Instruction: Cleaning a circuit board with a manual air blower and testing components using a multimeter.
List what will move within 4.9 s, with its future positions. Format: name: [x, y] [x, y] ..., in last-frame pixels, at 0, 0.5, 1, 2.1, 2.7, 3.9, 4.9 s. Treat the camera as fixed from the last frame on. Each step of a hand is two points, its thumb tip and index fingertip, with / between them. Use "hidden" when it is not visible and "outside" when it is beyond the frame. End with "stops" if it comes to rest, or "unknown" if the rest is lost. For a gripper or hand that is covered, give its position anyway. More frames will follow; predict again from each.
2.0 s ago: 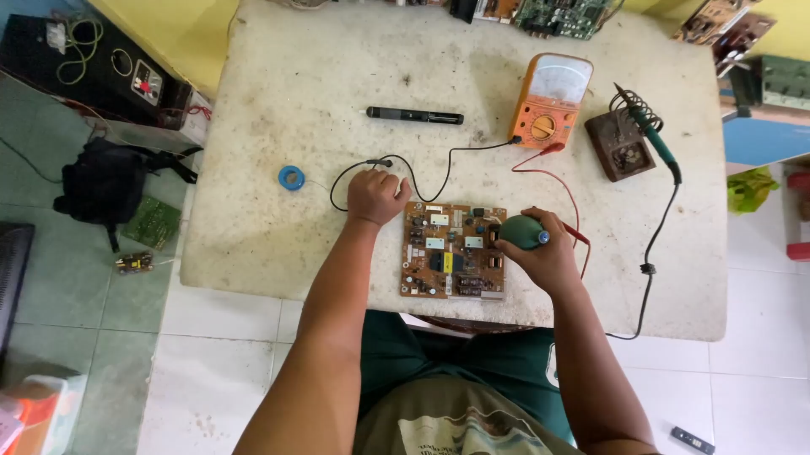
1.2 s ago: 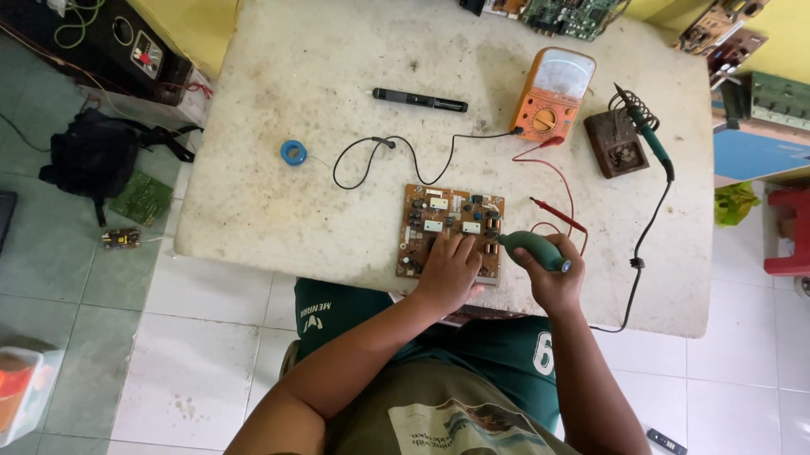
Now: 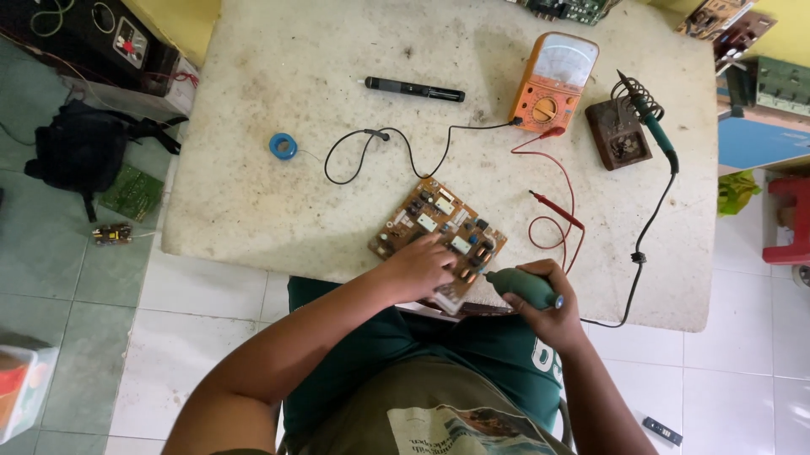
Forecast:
brown circuit board: [438, 240] [435, 235] [425, 241] [417, 243] [420, 245] [440, 248] [438, 245]
green rubber air blower: [524, 287] [516, 280] [516, 287] [503, 280] [499, 274] [494, 248] [515, 246]
left hand: [436, 299]/[449, 279] [462, 299]/[467, 260] [436, 297]/[443, 282] [433, 314]/[434, 280] [444, 270]/[412, 223] [409, 222]/[391, 197] [410, 224]/[397, 203]
right hand: [501, 295]/[524, 273] [496, 283]/[518, 271] [502, 293]/[515, 289] [489, 287]/[505, 284] [481, 289]/[503, 258] [479, 250]/[497, 244] [500, 246]/[519, 244]

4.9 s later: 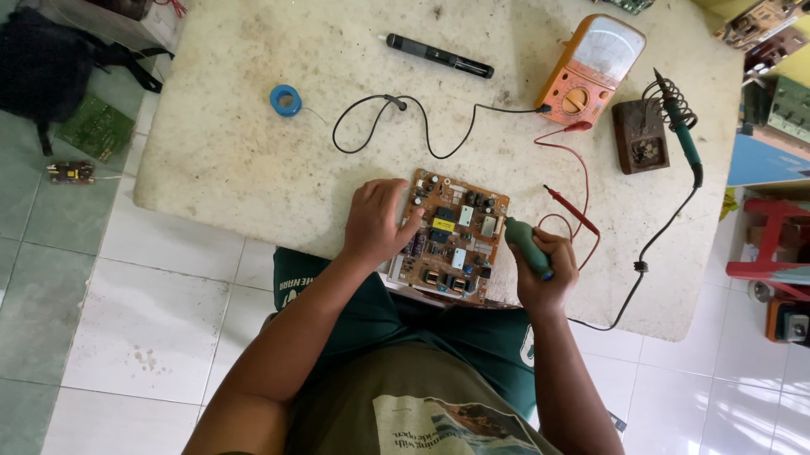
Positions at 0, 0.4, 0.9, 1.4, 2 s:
green rubber air blower: [528, 246] [527, 256] [500, 251] [465, 217] [499, 265]
left hand: [420, 209]/[408, 184] [488, 409]/[470, 392] [492, 398]/[452, 390] [501, 416]/[455, 402] [479, 383]/[485, 373]
right hand: [511, 244]/[532, 245] [509, 263]/[535, 251] [483, 265]/[510, 249] [447, 230]/[476, 207] [473, 275]/[497, 253]

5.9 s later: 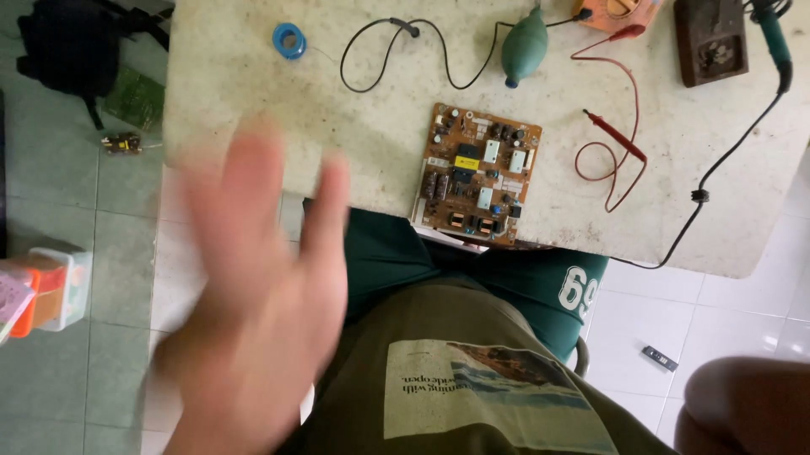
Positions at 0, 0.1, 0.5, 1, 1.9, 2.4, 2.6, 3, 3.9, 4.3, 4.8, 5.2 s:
black multimeter probe: [402, 28] [402, 28] [402, 28] [399, 70] [394, 139] [438, 157] [442, 161] [444, 162] [443, 172] stops
red multimeter probe: [615, 134] [615, 134] [615, 134] [616, 150] [593, 183] [563, 206] [566, 211] [554, 215] [545, 213] [544, 213] [542, 215] [540, 233]
left hand: [344, 263]/[339, 191] [326, 163]/[305, 75] [420, 62]/[393, 43] [359, 35]/[365, 24] [396, 138]/[398, 133] [439, 158]/[441, 153] [439, 159]/[442, 154] [443, 163]/[441, 155] [447, 169]/[445, 162] stops
right hand: [739, 309]/[734, 320] [672, 265]/[674, 280] [579, 173]/[580, 184] [629, 143]/[613, 142] [600, 177]/[589, 170] [564, 195]/[579, 201] [565, 198]/[580, 201] [555, 204]/[555, 201] [549, 202]/[549, 202] [549, 204]/[548, 202] [550, 205]/[549, 204] [536, 212]/[541, 220]

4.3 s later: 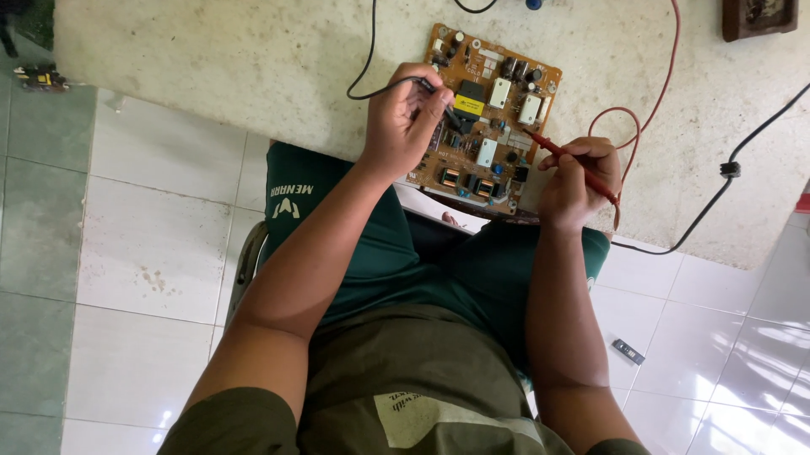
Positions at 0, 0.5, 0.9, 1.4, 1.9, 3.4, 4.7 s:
red multimeter probe: [570, 164] [568, 165] [567, 187] [565, 206] [566, 202] stops
left hand: [447, 96]/[444, 90] [453, 99]/[448, 94] [452, 98]/[447, 91] [451, 96]/[447, 91] [452, 95]/[447, 90] [462, 109]/[459, 96] [459, 114]/[458, 109]
right hand: [565, 162]/[566, 158] [567, 163]/[567, 160] [550, 170]/[557, 178] [540, 195]/[554, 203] [541, 192]/[554, 197] stops

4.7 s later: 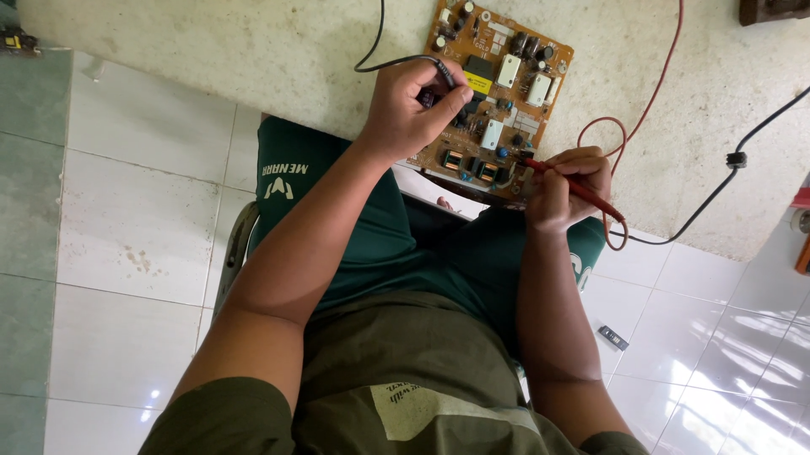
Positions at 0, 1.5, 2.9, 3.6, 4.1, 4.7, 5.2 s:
black multimeter probe: [449, 80] [456, 82] [456, 82] [456, 83] [464, 88] [465, 110] [471, 114]
red multimeter probe: [575, 187] [585, 186] [558, 156] stops
left hand: [467, 92]/[467, 87] [474, 98]/[472, 93] [474, 96]/[471, 93] [474, 98]/[472, 91] [479, 105]/[478, 98] [479, 122]/[479, 111] [483, 123]/[476, 121]
right hand: [552, 174]/[562, 178] [564, 169]/[572, 177] [549, 159]/[561, 161] stops

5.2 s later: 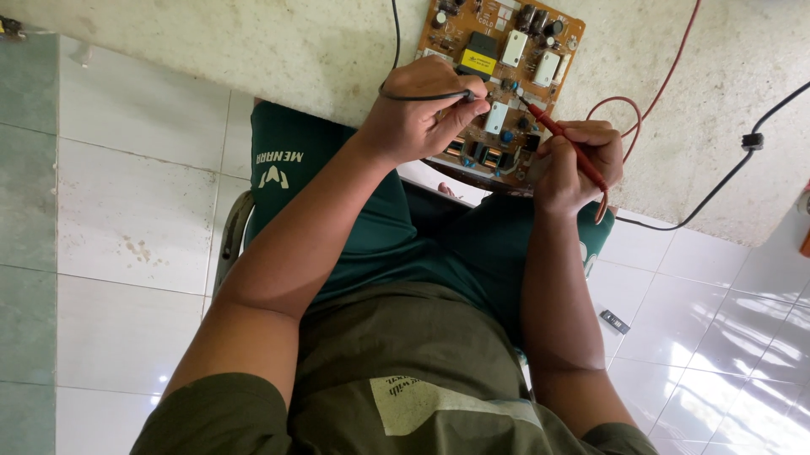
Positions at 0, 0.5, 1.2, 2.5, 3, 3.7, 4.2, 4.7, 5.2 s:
left hand: [486, 106]/[479, 104] [486, 103]/[479, 101] [487, 102]/[479, 101] [488, 103]/[487, 87] stops

